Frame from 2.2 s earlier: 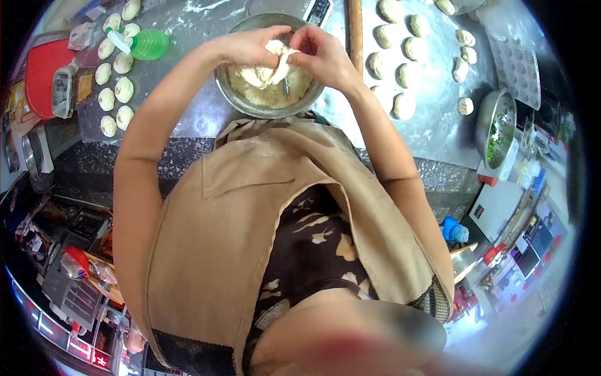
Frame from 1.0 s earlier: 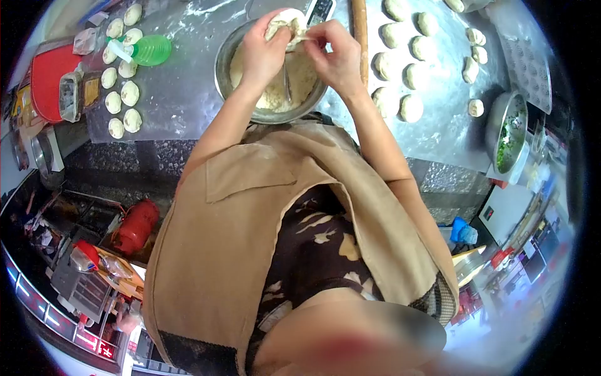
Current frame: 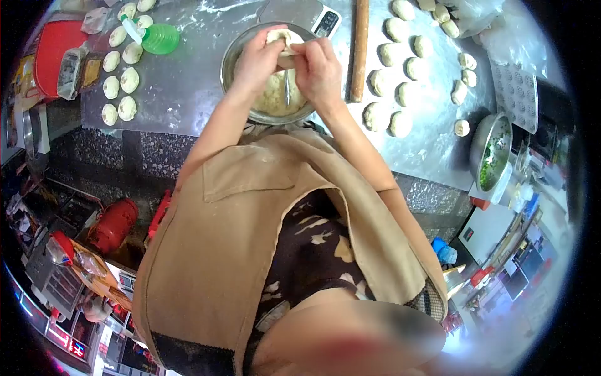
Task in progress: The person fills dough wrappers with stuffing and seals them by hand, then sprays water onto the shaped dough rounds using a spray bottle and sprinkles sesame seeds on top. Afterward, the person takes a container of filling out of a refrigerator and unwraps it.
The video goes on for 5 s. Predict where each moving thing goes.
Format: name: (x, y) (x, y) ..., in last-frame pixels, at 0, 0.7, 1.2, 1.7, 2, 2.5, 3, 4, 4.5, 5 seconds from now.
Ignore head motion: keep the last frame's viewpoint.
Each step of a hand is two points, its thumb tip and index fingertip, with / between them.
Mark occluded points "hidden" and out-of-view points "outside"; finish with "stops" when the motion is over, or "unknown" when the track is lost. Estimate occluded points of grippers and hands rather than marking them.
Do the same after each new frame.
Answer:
filled dough bun: (284, 45) (282, 71) (335, 118) (386, 92) (433, 62) (424, 24) stops
left hand: (283, 42)/(285, 28) (261, 46)/(296, 39) (336, 86)/(350, 95) (375, 73)/(393, 76) (421, 63)/(424, 72) (378, 78)/(372, 74) (373, 101)/(368, 93) (381, 85)/(378, 80) (397, 108)/(393, 102) (380, 110)/(376, 104)
right hand: (297, 54)/(296, 48) (304, 85)/(309, 76) (356, 131)/(359, 131) (399, 115)/(403, 113) (439, 65)/(437, 60) (433, 24)/(433, 25) (392, 124)/(397, 110) (422, 32)/(427, 25) (458, 94)/(470, 94) (461, 48)/(467, 49)

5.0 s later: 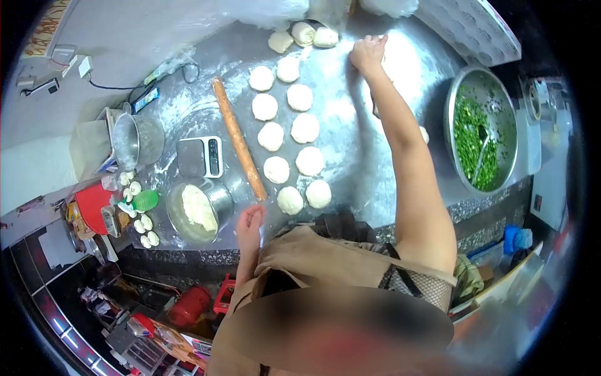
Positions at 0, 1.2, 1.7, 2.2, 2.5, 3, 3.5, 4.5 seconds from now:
steel bowl of pale filling: (198, 210) (198, 210) (194, 221) (168, 293) (152, 283) (140, 262) (116, 237) hidden
metal spoon: (214, 210) (214, 210) (206, 221) (167, 287) (153, 276) (142, 257) (119, 237) hidden
round woven bamboo tray: hidden hidden hidden hidden (103, 259) (120, 215) (117, 231) hidden
raw dough piece: (280, 41) (307, 50) hidden hidden hidden hidden hidden hidden
left hand: (257, 212)/(257, 206) (249, 244)/(247, 238) (204, 245)/(202, 230) (182, 304)/(179, 297) (162, 292)/(161, 286) (146, 272)/(147, 269) (117, 244)/(120, 242) (143, 262)/(145, 261)
right hand: (348, 49)/(358, 40) (297, 60)/(311, 41) (216, 241)/(211, 234) (162, 272)/(162, 269) (123, 262)/(124, 261) (127, 201)/(128, 200) (127, 227)/(128, 227) (131, 235)/(133, 233)

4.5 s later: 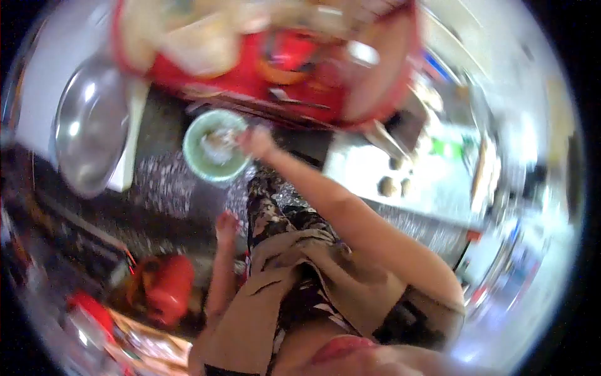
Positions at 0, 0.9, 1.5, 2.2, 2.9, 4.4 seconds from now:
green spray bottle: (443, 147) (459, 164) (471, 227) (472, 228) (475, 214) (487, 187)
left hand: (233, 214)/(233, 212) (462, 182)/(467, 167) (474, 217)/(476, 212) (460, 187)/(456, 190) stops
right hand: (242, 146)/(247, 142) (467, 227)/(470, 220) (481, 218)/(479, 215) (480, 217)/(478, 214) (485, 201)/(483, 200) (494, 175)/(492, 175)

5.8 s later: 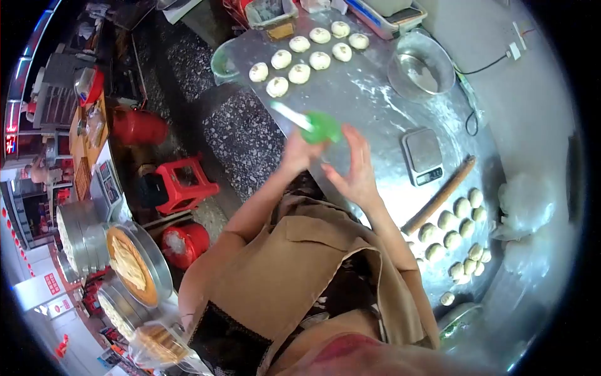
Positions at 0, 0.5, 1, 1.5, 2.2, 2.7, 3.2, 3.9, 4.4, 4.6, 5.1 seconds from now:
green spray bottle: (316, 127) (236, 43) stops
plastic-lined tub of black sesame: (270, 11) (270, 11) (279, 7) (394, 144) (406, 257) (413, 250) (411, 251) (410, 254) (412, 257) (416, 252) (418, 244)
left hand: (331, 142)/(323, 123) (248, 45)/(230, 41) (272, 18)/(272, 22) (367, 140)/(361, 126) (389, 250)/(389, 238) (398, 249)/(394, 236) (397, 249)/(393, 237) (396, 255)/(391, 244) (395, 259)/(393, 246) (401, 253)/(397, 242) (404, 244)/(398, 234)
right hand: (330, 165)/(346, 129) (309, 117)/(316, 104) (321, 140)/(327, 134) (398, 202)/(400, 195) (418, 274)/(419, 270) (420, 271)/(421, 268) (423, 272)/(424, 269) (403, 264)/(405, 258) (382, 246)/(380, 244) (412, 258)/(414, 254) (442, 258)/(442, 256)

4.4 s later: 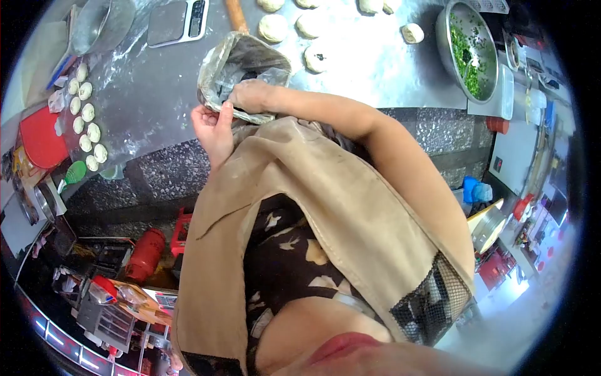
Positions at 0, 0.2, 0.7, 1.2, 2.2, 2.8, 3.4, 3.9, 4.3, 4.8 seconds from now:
plastic-lined tub of black sesame: (243, 77) (233, 71) (224, 65) (224, 65) (230, 70) (216, 68) (214, 68) (219, 66) (215, 65) (213, 55)
left hand: (228, 105)/(213, 103) (218, 98)/(205, 98) (206, 91)/(196, 95) (206, 93)/(197, 96) (222, 98)/(206, 98) (204, 93)/(192, 95) (205, 94)/(193, 96) (215, 92)/(200, 97) (206, 91)/(193, 96) (196, 86)/(185, 89)
right hand: (235, 105)/(238, 104) (247, 76)/(245, 71) (318, 19)/(317, 17) outside (229, 96)/(230, 95) (268, 27)/(270, 24) outside (229, 91)/(231, 90) outside outside

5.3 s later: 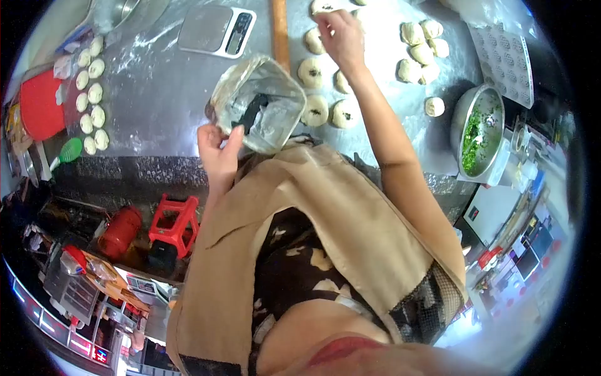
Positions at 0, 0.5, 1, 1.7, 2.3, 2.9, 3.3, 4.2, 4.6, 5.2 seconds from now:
plastic-lined tub of black sesame: (256, 104) (265, 114) (264, 105) (262, 99) (265, 101) (266, 100) (268, 105) (263, 96) (263, 100) (265, 102)
left hand: (237, 129)/(222, 127) (251, 137)/(234, 133) (243, 133)/(229, 127) (236, 128)/(223, 128) (245, 127)/(229, 123) (250, 126)/(234, 124) (252, 132)/(235, 126) (235, 123)/(225, 123) (241, 130)/(226, 126) (244, 134)/(232, 129)
right hand: (319, 23)/(320, 19) (253, 118)/(256, 116) (372, 20)/(373, 19) outside outside (266, 106)/(265, 103) (253, 122)/(256, 119) outside (336, 5)/(335, 4) outside

